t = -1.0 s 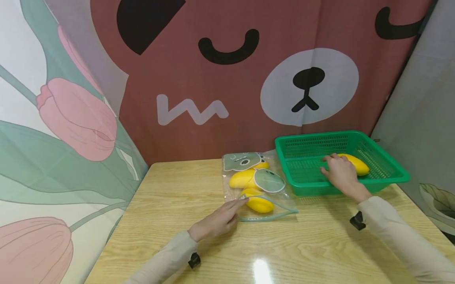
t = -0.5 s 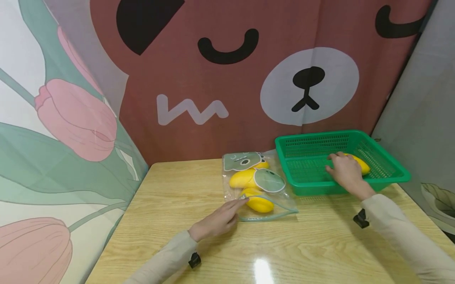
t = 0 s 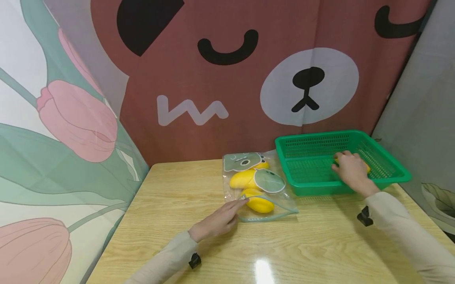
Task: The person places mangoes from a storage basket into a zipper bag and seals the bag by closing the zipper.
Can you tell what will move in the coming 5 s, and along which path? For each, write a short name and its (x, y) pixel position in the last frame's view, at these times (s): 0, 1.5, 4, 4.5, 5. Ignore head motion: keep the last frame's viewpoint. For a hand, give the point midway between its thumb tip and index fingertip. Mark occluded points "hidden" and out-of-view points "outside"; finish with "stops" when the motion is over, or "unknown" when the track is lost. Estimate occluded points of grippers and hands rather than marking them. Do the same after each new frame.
yellow mango: (355, 165) (349, 163) hidden hidden (345, 166)
right hand: (336, 161) (352, 162) unknown

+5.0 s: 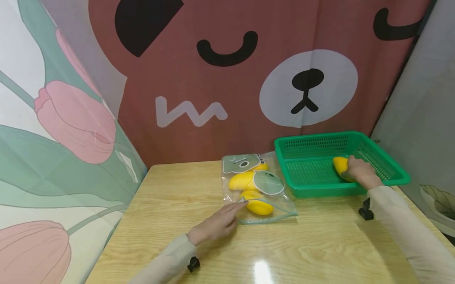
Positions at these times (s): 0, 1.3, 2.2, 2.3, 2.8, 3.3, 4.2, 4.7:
yellow mango: (344, 168) (344, 168) (342, 159) (341, 158) (337, 160) (333, 159) (328, 158) (326, 158)
right hand: (352, 167) (349, 171) (348, 160) (346, 159) (343, 160) (340, 160) (334, 159) (332, 159)

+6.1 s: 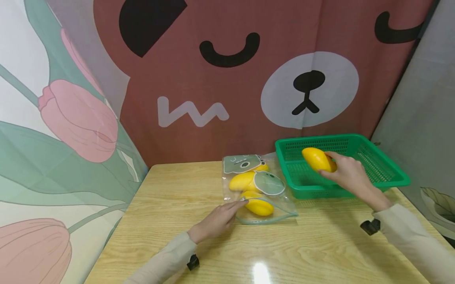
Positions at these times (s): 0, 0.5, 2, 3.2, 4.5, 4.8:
yellow mango: (318, 161) (317, 162) (306, 171) (295, 186) (277, 205) (275, 210)
right hand: (325, 162) (323, 163) (313, 173) (302, 190) (284, 209) (282, 213)

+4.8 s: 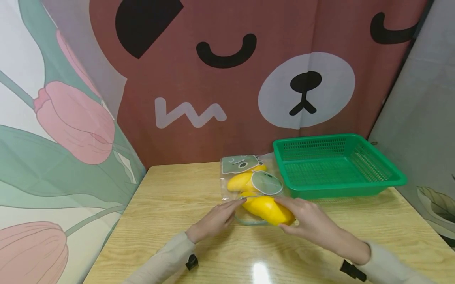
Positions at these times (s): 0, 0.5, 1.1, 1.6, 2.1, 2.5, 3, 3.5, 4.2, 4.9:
yellow mango: (272, 211) (270, 215) (268, 219) (267, 221) (264, 218) (263, 216) (260, 214) (257, 212) (254, 207) (255, 205)
right hand: (280, 214) (277, 217) (275, 222) (273, 223) (270, 221) (268, 219) (264, 220) (260, 218) (258, 213) (257, 210)

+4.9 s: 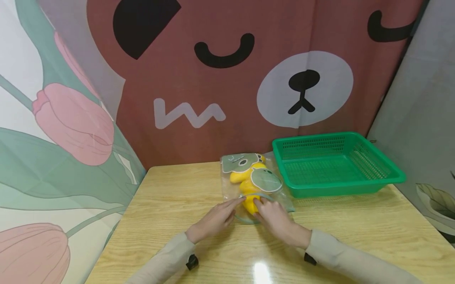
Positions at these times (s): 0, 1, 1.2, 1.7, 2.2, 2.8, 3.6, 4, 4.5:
yellow mango: (255, 204) (255, 205) (255, 205) (256, 206) (258, 207) (258, 207) (258, 207) (256, 202) (254, 194)
left hand: (242, 205) (243, 205) (243, 206) (243, 206) (240, 211) (232, 213) (232, 212) (228, 207) (222, 197)
right hand: (256, 209) (265, 207) (266, 208) (267, 211) (275, 209) (289, 208) (295, 210) (293, 206) (293, 197)

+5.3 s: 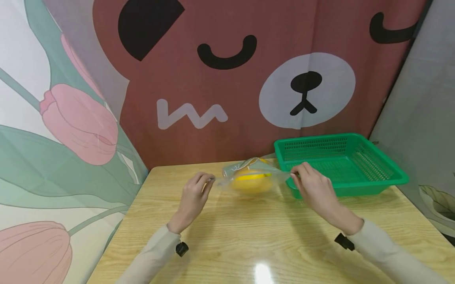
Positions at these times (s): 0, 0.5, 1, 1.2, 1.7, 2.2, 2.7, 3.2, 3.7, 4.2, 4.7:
yellow mango: (252, 181) (255, 183) (258, 187) (259, 187) (256, 192) (255, 192) (251, 194) (247, 196) hidden hidden hidden
right hand: (294, 175) (295, 167) (296, 166) (296, 165) (283, 173) (263, 177) (246, 180) (237, 180) (227, 179) (225, 177) (223, 177)

